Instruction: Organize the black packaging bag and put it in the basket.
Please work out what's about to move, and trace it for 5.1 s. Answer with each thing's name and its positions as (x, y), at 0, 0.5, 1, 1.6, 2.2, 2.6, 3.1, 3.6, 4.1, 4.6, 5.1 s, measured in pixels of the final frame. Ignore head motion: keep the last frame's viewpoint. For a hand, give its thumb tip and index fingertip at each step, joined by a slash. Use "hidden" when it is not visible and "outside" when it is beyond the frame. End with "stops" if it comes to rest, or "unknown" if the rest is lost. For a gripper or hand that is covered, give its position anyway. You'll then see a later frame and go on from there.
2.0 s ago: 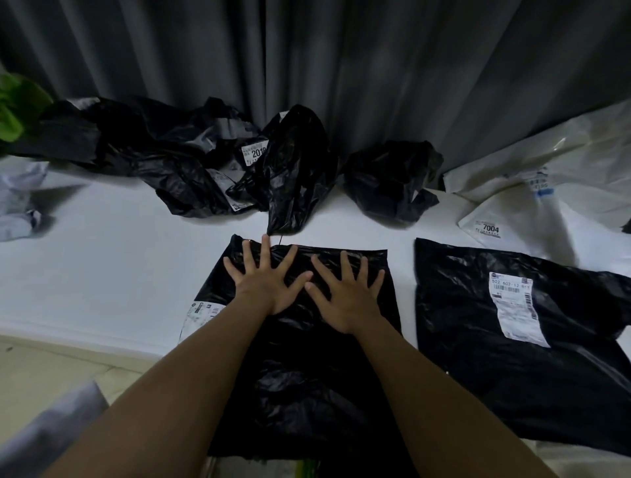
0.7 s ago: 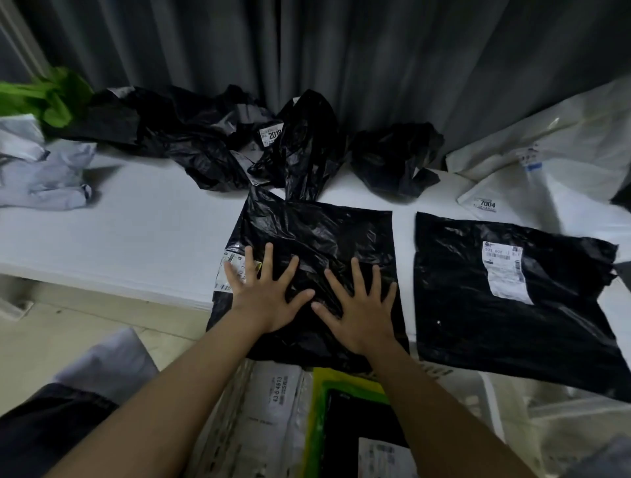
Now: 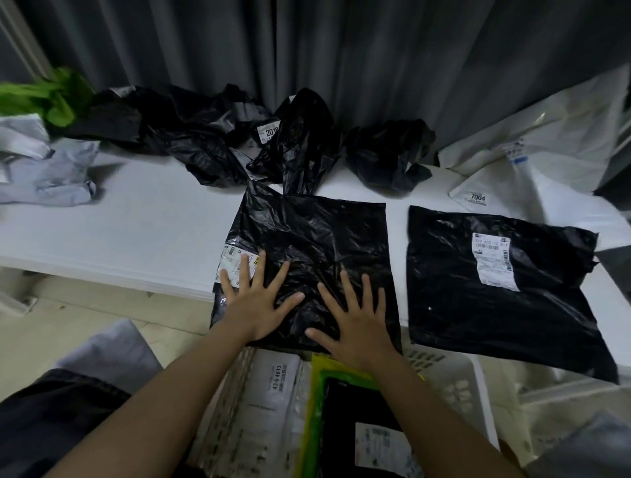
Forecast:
glossy black mailer bag with edge label: (311, 268) (309, 256) (309, 263) (306, 266) (308, 270) (314, 271) (457, 268) (462, 303) (390, 284) (390, 291) (380, 297)
black mailer bag with central label: (503, 286) (503, 286) (503, 286) (503, 286) (503, 286) (503, 286) (503, 286) (569, 271) (494, 245) (492, 267) (477, 266)
left hand: (303, 295)/(288, 256) (235, 308)/(249, 260) (295, 331)/(281, 264) (305, 299)/(293, 242) (272, 243)/(237, 221) (237, 228)/(225, 237) (383, 220)/(376, 225) (414, 249)/(402, 251) (324, 234)/(315, 236) (378, 226)/(373, 195) (394, 247)/(377, 211)
right hand: (306, 329)/(320, 278) (368, 346)/(352, 296) (322, 323)/(328, 274) (296, 268)/(312, 226) (356, 242)/(375, 214) (380, 252)/(389, 227) (585, 265)/(584, 266) (564, 302)/(568, 307) (484, 273)/(487, 278) (433, 238)/(436, 215) (394, 248)/(403, 219)

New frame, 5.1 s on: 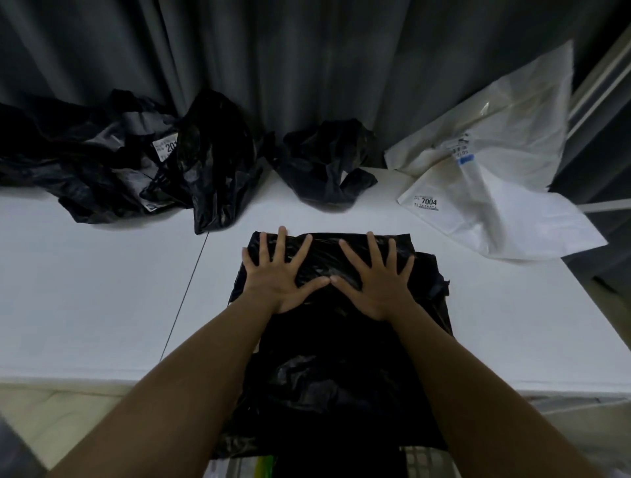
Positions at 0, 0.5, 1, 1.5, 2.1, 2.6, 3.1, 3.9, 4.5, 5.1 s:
glossy black mailer bag with edge label: (330, 330) (332, 330) (334, 308) (340, 301) (354, 304) (360, 316) stops
black mailer bag with central label: (432, 286) (434, 288) (436, 287) (440, 283) (449, 257) (449, 257) hidden hidden hidden hidden
dark gray mailer bag labeled 2523: (325, 163) (325, 163) (325, 163) (325, 163) (325, 163) (323, 157) (362, 100) (340, 189) (338, 228) (324, 246)
left hand: (329, 278)/(309, 233) (334, 297)/(321, 260) (332, 349)/(323, 293) (340, 347)/(329, 292) (325, 234)/(318, 237) (292, 180)/(304, 180) (306, 152)/(310, 129) (284, 222)/(262, 188) (266, 225)/(286, 223) (205, 224)/(237, 184)
right hand: (332, 278)/(342, 239) (332, 273)/(342, 241) (338, 387)/(346, 309) (348, 377)/(352, 309) (357, 214)/(370, 230) (334, 180)/(349, 158) (418, 126)/(418, 110) (420, 318)/(419, 290) (401, 264)/(454, 154) (403, 220)/(400, 198)

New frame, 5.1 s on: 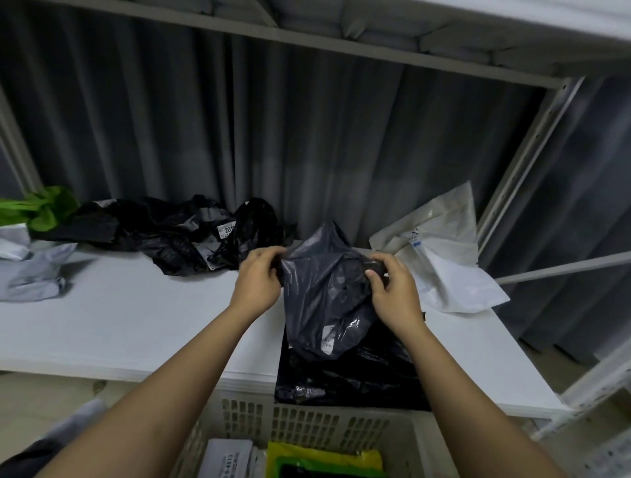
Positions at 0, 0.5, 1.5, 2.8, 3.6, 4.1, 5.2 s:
dark gray mailer bag labeled 2523: (327, 291) (332, 288) (339, 318) (337, 342) (346, 291) (365, 301) (367, 284)
left hand: (269, 270)/(286, 251) (325, 267)/(323, 263) (284, 289)/(289, 289) (285, 318)/(285, 325) (312, 236)/(317, 228) (349, 274)/(345, 273) (317, 253)/(330, 267)
right hand: (367, 270)/(366, 260) (357, 288)/(354, 259) (397, 320)/(399, 305) (337, 336)/(345, 313) (376, 260)/(372, 248) (401, 270)/(389, 254) (421, 249)/(413, 250)

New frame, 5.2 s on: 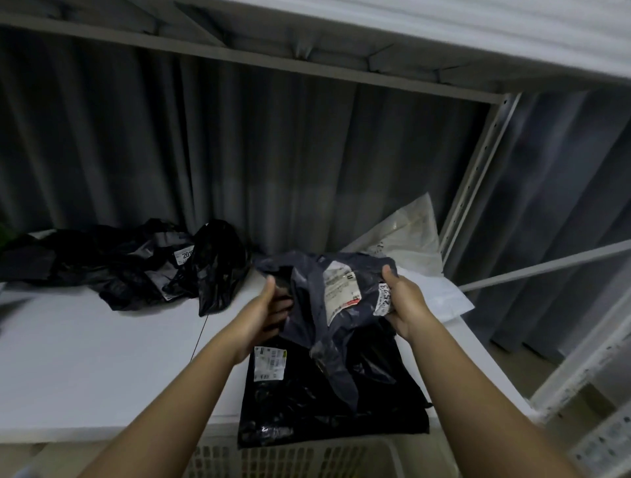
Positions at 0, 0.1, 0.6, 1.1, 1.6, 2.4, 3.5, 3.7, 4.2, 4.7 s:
dark gray mailer bag labeled 2523: (330, 306) (329, 307) (336, 326) (342, 326) (340, 314) (317, 312) (312, 345) (311, 346) stops
left hand: (275, 278)/(291, 291) (296, 303)/(302, 305) (312, 335)/(311, 323) (312, 313)/(319, 316) (296, 316)/(294, 326) (242, 303)/(247, 308) (258, 342)/(256, 361) (273, 345)/(263, 357) (256, 366)/(252, 369) (255, 364)/(252, 367)
right hand: (383, 266)/(376, 266) (377, 267)/(371, 270) (374, 291)/(369, 293) (336, 360)/(348, 361) (354, 347)/(347, 347) (372, 335)/(371, 339) (304, 321)/(308, 296) (299, 333)/(304, 307) (292, 355)/(305, 327) (290, 356)/(305, 332)

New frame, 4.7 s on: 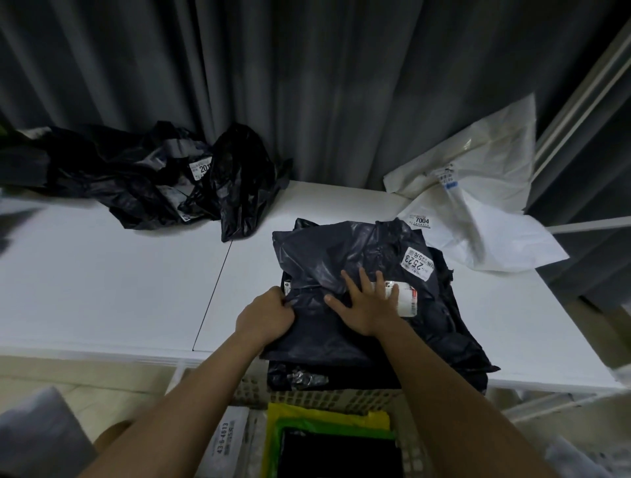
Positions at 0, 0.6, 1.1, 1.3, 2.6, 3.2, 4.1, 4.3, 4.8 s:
dark gray mailer bag labeled 2523: (350, 293) (372, 258) (368, 269) (356, 289) (371, 279) (367, 308) (364, 303) (364, 305) (365, 308)
left hand: (286, 302)/(282, 305) (333, 211)/(327, 214) (349, 67)/(347, 64) (283, 58)/(268, 68) (298, 274)/(278, 285) (263, 338)/(250, 327) (352, 326)/(339, 285) (354, 323)/(338, 283) (361, 276)/(352, 236)
right hand: (327, 297)/(344, 270) (431, 161)/(439, 134) (549, 97)/(516, 104) (552, 120)/(520, 143) (402, 358)/(393, 314) (430, 405)/(434, 390) (355, 352)/(373, 304) (353, 352)/(371, 306) (368, 276)/(377, 247)

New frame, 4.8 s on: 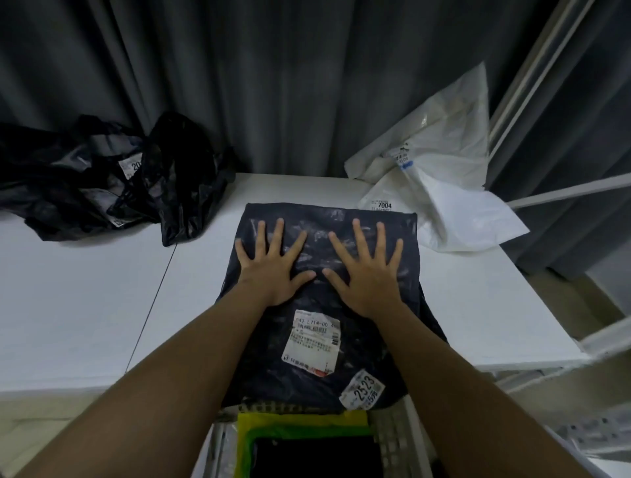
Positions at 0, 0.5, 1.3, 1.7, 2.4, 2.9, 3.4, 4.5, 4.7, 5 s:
dark gray mailer bag labeled 2523: (323, 304) (317, 301) (320, 295) (314, 309) (326, 287) (323, 290) (321, 295) (322, 284) stops
left hand: (317, 270)/(305, 227) (315, 270)/(301, 232) (286, 266)/(257, 239) (232, 305)/(214, 300) (323, 337)/(301, 276) (319, 352)/(295, 287) (327, 266)/(307, 217) (323, 313)/(306, 267) (330, 352)/(310, 293) (327, 345)/(310, 290)
right hand: (323, 270)/(333, 237) (319, 275)/(337, 233) (355, 284)/(374, 242) (407, 323)/(416, 291) (318, 324)/(329, 273) (330, 342)/(345, 289) (318, 251)/(332, 216) (326, 333)/(333, 279) (326, 351)/(337, 297) (322, 343)/(336, 294)

